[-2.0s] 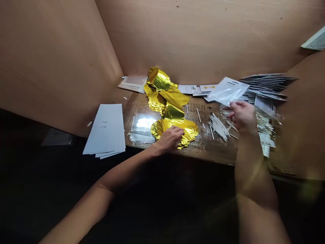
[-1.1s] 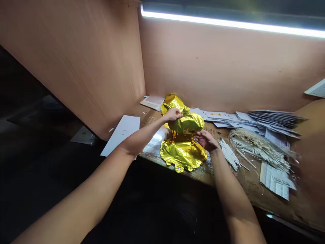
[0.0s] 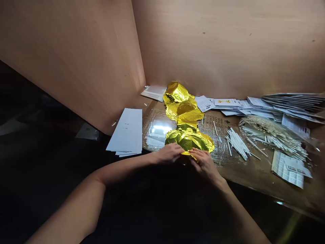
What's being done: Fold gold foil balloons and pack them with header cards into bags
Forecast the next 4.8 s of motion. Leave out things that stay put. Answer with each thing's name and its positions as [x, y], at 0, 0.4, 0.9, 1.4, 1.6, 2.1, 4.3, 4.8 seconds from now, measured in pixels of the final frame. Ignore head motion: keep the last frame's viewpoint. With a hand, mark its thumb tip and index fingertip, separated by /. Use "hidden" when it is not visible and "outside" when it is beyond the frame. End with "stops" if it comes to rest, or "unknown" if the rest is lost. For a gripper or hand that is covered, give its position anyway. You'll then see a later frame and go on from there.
gold foil balloon: [189, 142] [186, 147] [186, 145] [185, 143] [189, 153] [188, 154] [178, 162] hidden
white printed header card: [126, 129] [126, 129] [126, 129] [126, 129] [126, 129] [126, 129] [169, 149] [190, 174]
left hand: [181, 153]/[183, 154] [184, 137]/[183, 134] [182, 139]/[178, 142] [184, 145]/[184, 148] [186, 150]/[187, 150] [186, 157]/[186, 144] [171, 148]/[171, 151] [185, 157]/[183, 156]
right hand: [192, 155]/[188, 155] [189, 151]/[187, 145] [191, 142]/[196, 147] [191, 147]/[193, 149] [191, 151]/[190, 150] [188, 154]/[186, 147] [183, 158]/[188, 164] [194, 161]/[191, 164]

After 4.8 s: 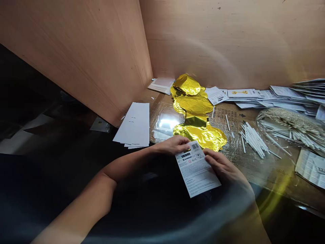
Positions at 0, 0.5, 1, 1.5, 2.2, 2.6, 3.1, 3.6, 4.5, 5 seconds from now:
white printed header card: [197, 169] [195, 187] [192, 189] [191, 177] [188, 129] [189, 134] [195, 149] [196, 151] [185, 160] [185, 154]
white straw: [227, 123] [227, 123] [227, 123] [227, 123] [228, 118] [203, 130] hidden hidden hidden hidden
clear plastic bag: [166, 126] [166, 126] [166, 126] [166, 126] [166, 126] [166, 126] [166, 126] [166, 126] [161, 117] [178, 125]
left hand: [192, 151]/[190, 151] [188, 184]/[195, 167] [189, 171]/[184, 177] [190, 159]/[189, 160] [186, 129]/[189, 128] [186, 131]/[189, 129] [191, 146]/[191, 139] [190, 142]/[190, 143] [163, 111]/[161, 116] [180, 137]/[179, 136]
right hand: [202, 156]/[198, 159] [195, 169]/[188, 164] [191, 169]/[188, 173] [194, 163]/[194, 162] [225, 120]/[228, 122] [203, 125]/[205, 133] [206, 134]/[201, 138] [200, 151]/[199, 151] [190, 155]/[186, 152] [191, 151]/[188, 152]

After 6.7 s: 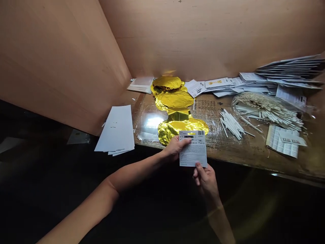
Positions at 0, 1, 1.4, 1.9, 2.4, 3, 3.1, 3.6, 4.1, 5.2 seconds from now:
white printed header card: [193, 148] [207, 152] [209, 149] [210, 145] [216, 139] [216, 133] [216, 134] [215, 132] [213, 141] [205, 82]
clear plastic bag: [193, 145] [204, 152] [208, 150] [208, 146] [215, 140] [215, 136] [215, 135] [215, 133] [213, 142] [205, 82]
gold foil balloon: [178, 115] [178, 115] [178, 115] [178, 115] [178, 115] [178, 115] [178, 115] [178, 115] [178, 115] [181, 126]
left hand: [193, 139]/[193, 139] [202, 140]/[200, 140] [206, 152]/[204, 146] [205, 163]/[208, 157] [211, 152]/[209, 148] [213, 143]/[208, 145] [212, 142]/[208, 144] [212, 142]/[208, 143] [205, 152]/[204, 153] [178, 127]/[173, 130]
right hand: [197, 161]/[198, 165] [205, 162]/[198, 171] [206, 163]/[205, 164] [207, 162]/[205, 168] [231, 153]/[230, 167] [239, 164]/[232, 157] [216, 155]/[208, 150] [209, 148]/[207, 151] [218, 162]/[217, 162] [194, 141]/[188, 122]

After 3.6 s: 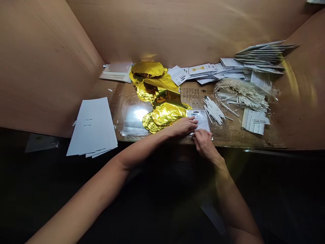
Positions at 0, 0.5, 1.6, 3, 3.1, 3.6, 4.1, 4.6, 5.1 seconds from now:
white printed header card: [199, 121] [198, 131] [187, 68] stops
clear plastic bag: [199, 122] [198, 131] [187, 68] stops
gold foil balloon: [165, 101] [165, 101] [158, 119] [160, 108] [159, 107] [159, 120] [158, 130] [163, 130] [155, 126]
left hand: [197, 130]/[193, 132] [190, 141]/[190, 142] [163, 119]/[159, 123] [156, 87]/[150, 82] [154, 85]/[148, 82] [158, 133]/[160, 131] [160, 144]/[163, 142] [164, 143]/[168, 136] [152, 119]/[151, 122]
right hand: [194, 137]/[192, 139] [203, 148]/[202, 148] [180, 131]/[173, 113] unknown

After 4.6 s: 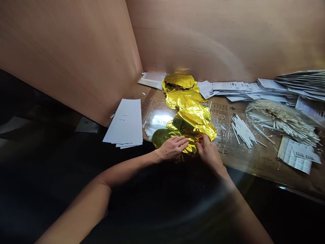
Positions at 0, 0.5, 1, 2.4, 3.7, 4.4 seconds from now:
gold foil balloon: [190, 139] [183, 133] [191, 144] [181, 150] [172, 149] hidden
white printed header card: [124, 121] [124, 121] [124, 121] [126, 123] [171, 133] [183, 158]
left hand: [184, 152]/[190, 146] [178, 126]/[176, 129] [191, 140]/[191, 142] [140, 123]/[132, 115] [171, 137]/[174, 134] [177, 134]/[180, 142]
right hand: [197, 143]/[197, 139] [190, 132]/[199, 134] [196, 144]/[195, 143] [182, 148]/[184, 149] [180, 136]/[184, 134] [188, 147]/[189, 144]

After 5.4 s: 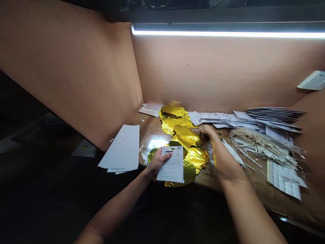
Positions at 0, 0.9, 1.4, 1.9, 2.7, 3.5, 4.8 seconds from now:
white printed header card: [171, 164] [167, 160] [186, 143] [172, 167] [178, 173] [175, 180] [177, 182]
clear plastic bag: [155, 144] [155, 144] [152, 135] [147, 130] [163, 148] [179, 153] [177, 170]
left hand: [173, 153]/[171, 150] [162, 148]/[161, 145] [153, 140]/[147, 136] [146, 130]/[143, 132] [172, 152]/[172, 149] [175, 161]/[169, 156] [177, 168]/[173, 164]
right hand: [198, 121]/[203, 126] [168, 158]/[167, 157] [187, 141]/[189, 141] [175, 161]/[172, 160] [180, 167]/[177, 165] [179, 173]/[178, 168] [182, 190]/[182, 193]

